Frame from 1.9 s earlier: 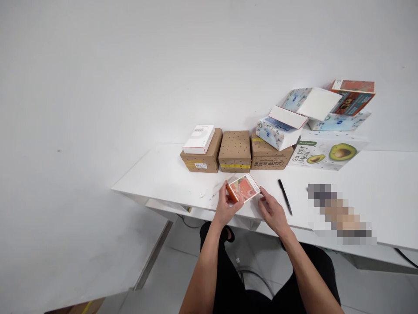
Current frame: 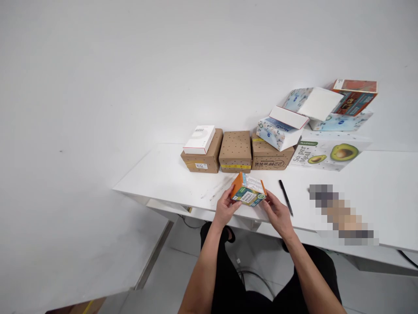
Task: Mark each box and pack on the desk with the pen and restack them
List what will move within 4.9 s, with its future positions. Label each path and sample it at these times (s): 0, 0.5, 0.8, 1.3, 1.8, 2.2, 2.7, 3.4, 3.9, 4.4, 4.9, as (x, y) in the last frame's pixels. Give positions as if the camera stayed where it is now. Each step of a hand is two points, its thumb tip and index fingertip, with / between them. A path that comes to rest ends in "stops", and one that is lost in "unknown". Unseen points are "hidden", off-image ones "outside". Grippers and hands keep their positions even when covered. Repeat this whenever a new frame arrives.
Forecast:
black pen: (286, 198) (286, 198) (286, 198) (285, 194) (285, 193) (288, 204) (276, 212) (273, 211) (274, 211) (275, 201) (280, 206)
left hand: (241, 202)/(234, 184) (242, 200)/(235, 183) (242, 195)/(238, 180) (235, 187)/(235, 178) (248, 196)/(239, 177) (249, 198)/(240, 176) (251, 199)/(241, 177) stops
right hand: (263, 201)/(264, 189) (265, 201)/(264, 191) (264, 202)/(263, 190) (281, 197)/(285, 195) (284, 197)/(289, 205) (280, 198)/(277, 197) (259, 195)/(259, 192) (258, 193)/(258, 192) (259, 194)/(259, 193) (283, 193)/(278, 184) (294, 197)/(296, 188)

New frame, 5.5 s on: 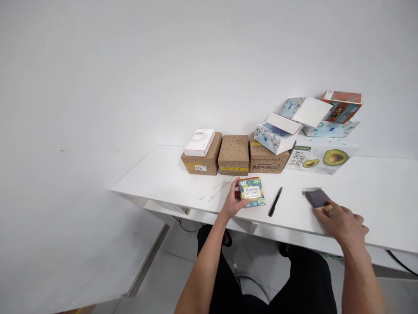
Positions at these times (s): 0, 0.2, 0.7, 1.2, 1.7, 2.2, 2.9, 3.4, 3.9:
small orange and teal box: (251, 192) (251, 192) (251, 192) (250, 187) (249, 184) (249, 183) (252, 192) (251, 192) (203, 140)
smartphone with picture on its back: (330, 211) (328, 214) (285, 236) (256, 232) (259, 221) (259, 219) (315, 212) (328, 208) (333, 216)
left hand: (251, 201)/(240, 178) (250, 201)/(239, 179) (250, 201)/(239, 179) (249, 198)/(240, 178) (249, 200)/(239, 178) (248, 200)/(239, 179) (250, 201)/(239, 179) (249, 201)/(238, 179) (207, 148)/(194, 134)
right hand: (314, 207)/(325, 201) (313, 211)/(325, 204) (299, 225)/(273, 215) (266, 219)/(245, 217) (268, 210)/(249, 205) (268, 208)/(250, 202) (312, 205)/(311, 199) (311, 207)/(322, 201) (293, 206)/(291, 206)

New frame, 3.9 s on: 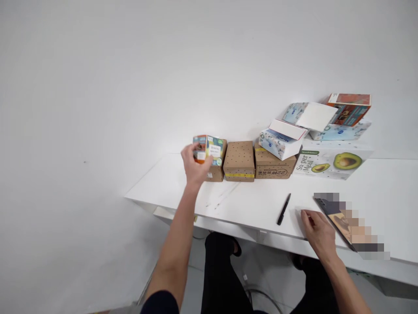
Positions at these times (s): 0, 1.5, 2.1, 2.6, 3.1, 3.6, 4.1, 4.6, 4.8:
small orange and teal box: (208, 149) (199, 142) stops
dotted cardboard box with yellow tape: (239, 161) (240, 203) (239, 205) (244, 201) (246, 204) (245, 202) stops
left hand: (211, 156)/(199, 144) (239, 237)/(235, 215) (219, 221)/(210, 208) (220, 222)/(211, 205) (205, 218)/(214, 212) (213, 220)/(213, 212) (219, 224)/(217, 217) stops
right hand: (302, 213)/(301, 214) (305, 215)/(303, 215) (273, 196)/(271, 189) (281, 211)/(273, 210) (284, 212)/(279, 212) (279, 219)/(277, 209) (278, 224)/(278, 218) (276, 226)/(276, 221) (276, 226)/(277, 221)

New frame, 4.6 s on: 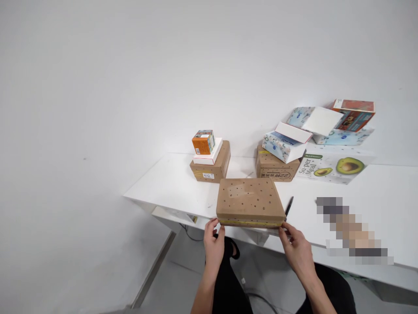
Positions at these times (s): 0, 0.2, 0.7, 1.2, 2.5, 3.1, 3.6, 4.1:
black pen: (289, 207) (289, 207) (291, 214) (327, 202) (284, 185) (292, 196) (288, 207) (288, 207)
left hand: (223, 224)/(220, 221) (221, 225)/(220, 220) (226, 225)/(233, 218) (258, 218)/(268, 213) (275, 217)/(276, 207) (277, 218)/(276, 208) (278, 214)/(277, 205) (278, 215)/(277, 205)
right hand: (280, 228)/(280, 223) (281, 228)/(280, 224) (298, 213)/(290, 210) (310, 201)/(314, 203) (272, 185)/(272, 188) (287, 201)/(289, 205) (308, 209)/(318, 206) (331, 222)/(344, 217)

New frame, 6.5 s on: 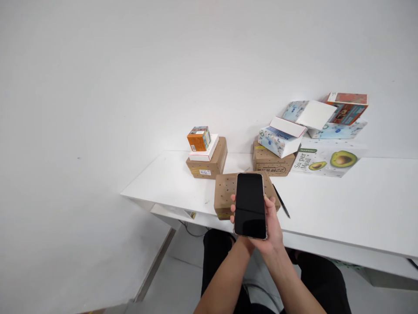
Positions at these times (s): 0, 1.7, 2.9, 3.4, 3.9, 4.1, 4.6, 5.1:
smartphone with picture on its back: (251, 205) (343, 212) (346, 214) (349, 219) stops
dotted cardboard box with yellow tape: (243, 194) (236, 188) (233, 157) stops
blue and white floral tissue pack: (309, 114) (309, 114) (309, 114) (304, 113) (335, 104) (269, 196) (252, 208) (251, 214)
left hand: (267, 207)/(275, 189) (238, 204)/(232, 193) (249, 181)/(251, 168) (256, 207)/(261, 197) (257, 207)/(261, 198) (240, 203)/(241, 198) (234, 216)/(238, 211) (243, 231)/(236, 214)
right hand: (262, 196)/(243, 189) (330, 215)/(335, 206) (327, 203)/(336, 196) (311, 119)/(324, 98) (344, 142)/(385, 105) (292, 218)/(281, 209) (272, 231)/(271, 213) (269, 234)/(265, 227)

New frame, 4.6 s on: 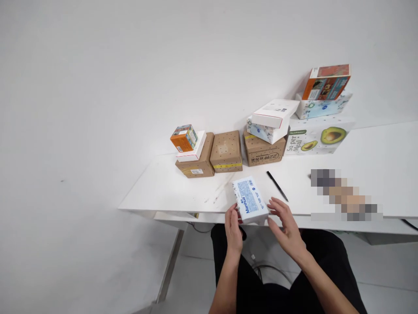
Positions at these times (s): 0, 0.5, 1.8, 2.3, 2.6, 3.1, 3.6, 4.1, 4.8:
black pen: (277, 186) (277, 186) (277, 186) (277, 186) (277, 186) (277, 186) (277, 186) (287, 189) (279, 181)
blue and white floral tissue pack: (250, 200) (250, 205) (249, 194) (248, 195) (242, 200) (246, 199) (256, 196) (260, 192) (258, 196)
left hand: (233, 211)/(237, 204) (243, 224)/(235, 208) (234, 209)/(230, 201) (231, 209)/(230, 199) (244, 214)/(237, 199) (245, 211)/(230, 196) (261, 214)/(245, 193) (252, 212)/(252, 196) (267, 209)/(264, 196)
right hand: (271, 219)/(268, 201) (269, 223)/(264, 216) (272, 197)/(268, 197) (267, 200)/(263, 191) (260, 203)/(256, 199) (261, 203)/(257, 199) (270, 198)/(261, 198) (287, 189)/(288, 192) (266, 180)/(263, 181)

